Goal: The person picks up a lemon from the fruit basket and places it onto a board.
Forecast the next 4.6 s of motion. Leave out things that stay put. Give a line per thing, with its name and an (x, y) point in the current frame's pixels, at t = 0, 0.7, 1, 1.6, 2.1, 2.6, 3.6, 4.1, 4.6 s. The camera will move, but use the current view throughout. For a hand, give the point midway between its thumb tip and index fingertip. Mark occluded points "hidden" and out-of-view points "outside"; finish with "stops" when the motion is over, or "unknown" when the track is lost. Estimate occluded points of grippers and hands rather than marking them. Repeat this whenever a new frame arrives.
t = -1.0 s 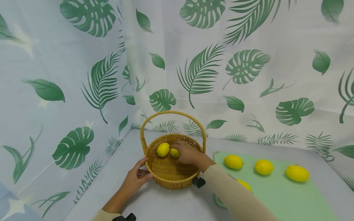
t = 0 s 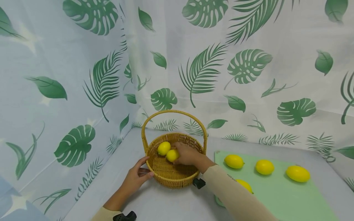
yellow lemon: (173, 155) (172, 156) (174, 156) (178, 154) (183, 160) (186, 162) (195, 165) (203, 166) (212, 168)
right hand: (179, 153) (177, 156) (179, 157) (182, 155) (187, 160) (190, 163) (199, 166) (206, 168) (215, 168)

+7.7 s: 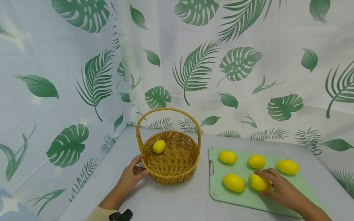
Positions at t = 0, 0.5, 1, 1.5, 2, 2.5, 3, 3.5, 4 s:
right hand: (262, 182) (264, 184) (266, 186) (266, 187) (265, 186) (264, 184) (256, 178) (245, 174) (230, 170)

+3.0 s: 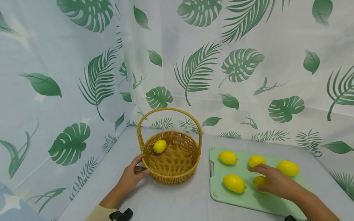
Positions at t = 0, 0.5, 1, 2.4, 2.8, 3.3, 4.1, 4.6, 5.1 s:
right hand: (257, 180) (245, 175) (231, 171) (186, 155) (177, 152) (172, 146) (170, 142) (164, 140) (160, 140)

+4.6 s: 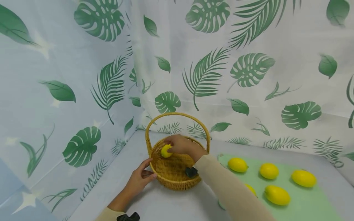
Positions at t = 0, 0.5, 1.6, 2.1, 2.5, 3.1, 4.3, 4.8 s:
yellow lemon: (166, 151) (166, 152) (164, 155) (165, 153) (164, 151) (164, 156) (187, 162) (200, 164)
right hand: (172, 145) (167, 145) (169, 155) (170, 154) (169, 152) (169, 155) (192, 162) (203, 164)

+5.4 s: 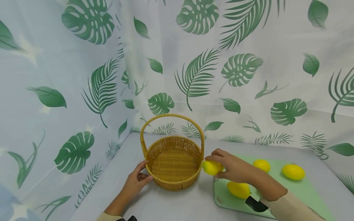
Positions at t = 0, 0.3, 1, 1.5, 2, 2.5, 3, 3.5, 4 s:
yellow lemon: (213, 166) (226, 167) (252, 171) (269, 174) (291, 185) (299, 195) (303, 195) (306, 198) (306, 198)
right hand: (216, 168) (229, 169) (254, 172) (271, 176) (294, 186) (302, 197) (306, 197) (307, 197) (309, 197)

